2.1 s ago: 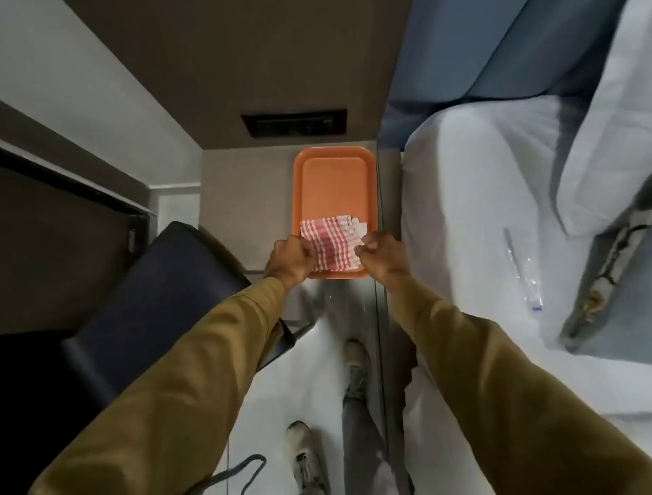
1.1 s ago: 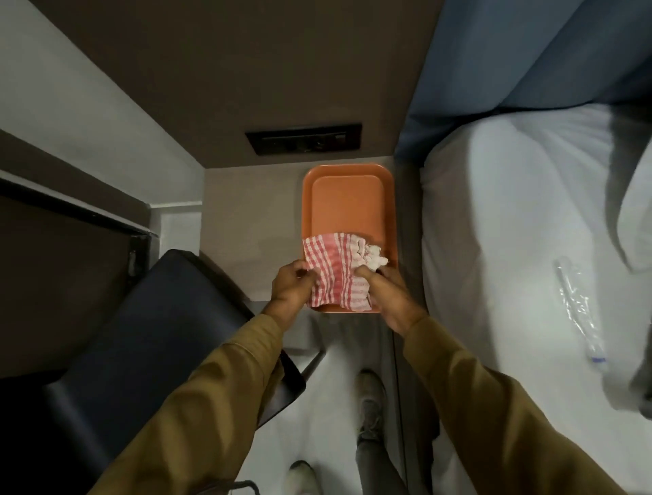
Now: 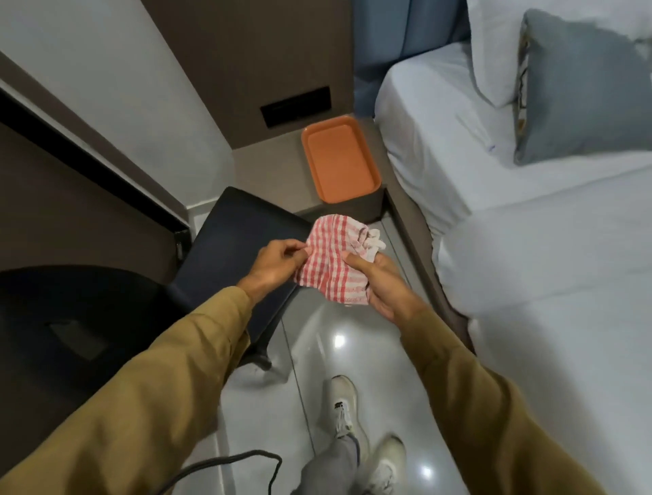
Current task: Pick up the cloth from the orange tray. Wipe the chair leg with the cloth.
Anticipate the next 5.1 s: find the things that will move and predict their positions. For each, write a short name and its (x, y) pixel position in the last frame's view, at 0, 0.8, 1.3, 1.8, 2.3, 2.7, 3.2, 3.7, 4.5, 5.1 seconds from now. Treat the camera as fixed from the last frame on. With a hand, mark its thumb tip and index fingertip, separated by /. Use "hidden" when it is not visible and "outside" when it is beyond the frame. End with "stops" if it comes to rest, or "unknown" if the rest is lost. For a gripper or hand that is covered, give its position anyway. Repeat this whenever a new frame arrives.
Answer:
red and white checked cloth: (336, 257) (323, 391) (306, 380) (269, 368) (275, 367) stops
left hand: (310, 249)/(312, 250) (298, 308)/(301, 279) (300, 305)/(302, 277) stops
right hand: (342, 254)/(341, 244) (321, 396)/(326, 397) (303, 381)/(310, 383) (281, 360)/(268, 362) (280, 372)/(275, 372) (280, 371)/(276, 368) (279, 371)/(277, 367) (278, 370)/(272, 365) (283, 361)/(268, 368) (282, 366)/(275, 364)

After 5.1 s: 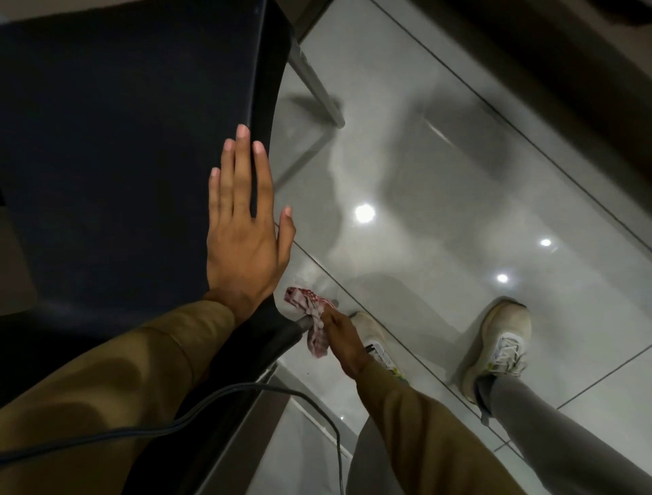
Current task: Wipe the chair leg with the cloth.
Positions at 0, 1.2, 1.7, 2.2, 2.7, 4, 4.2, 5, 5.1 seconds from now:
red and white checked cloth: (312, 311) (339, 296) (371, 128) (280, 10) (314, 70) (304, 47) (298, 38) (298, 38) (296, 17)
left hand: (280, 201)/(247, 145) (280, 204)/(244, 138) (273, 43)/outside (274, 19)/outside (277, 32)/outside (276, 26)/outside (276, 27)/outside (281, 18)/outside (281, 17)/outside
right hand: (321, 308)/(310, 308) (346, 304)/(340, 293) (390, 135)/(384, 122) (297, 43)/(289, 19) (327, 79)/(311, 82) (315, 73)/(302, 58) (311, 64)/(293, 51) (312, 68)/(304, 52) (304, 63)/(294, 26)

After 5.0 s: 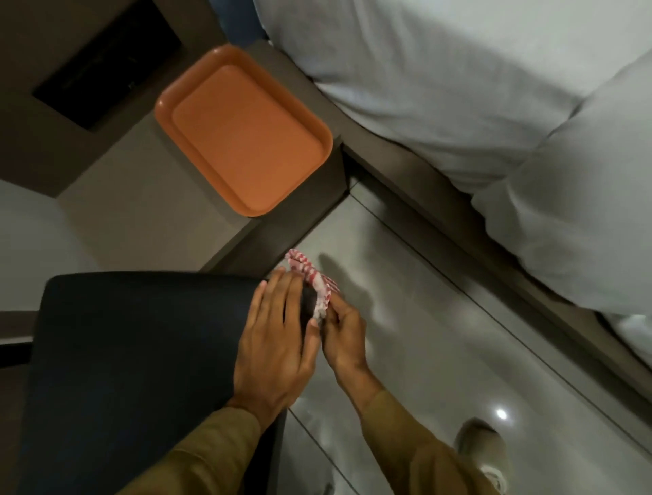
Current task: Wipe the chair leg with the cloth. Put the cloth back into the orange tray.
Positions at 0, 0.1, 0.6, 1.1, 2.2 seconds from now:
red and white checked cloth: (316, 283) (317, 282) (331, 286) (324, 301) (292, 117)
left hand: (312, 316)/(297, 276) (311, 316)/(298, 277) (305, 316)/(298, 276) (304, 313)/(297, 278) (225, 123)/(223, 129)
right hand: (326, 307)/(320, 291) (321, 313)/(316, 289) (337, 295)/(326, 285) (335, 321)/(320, 303) (310, 22)/(323, 71)

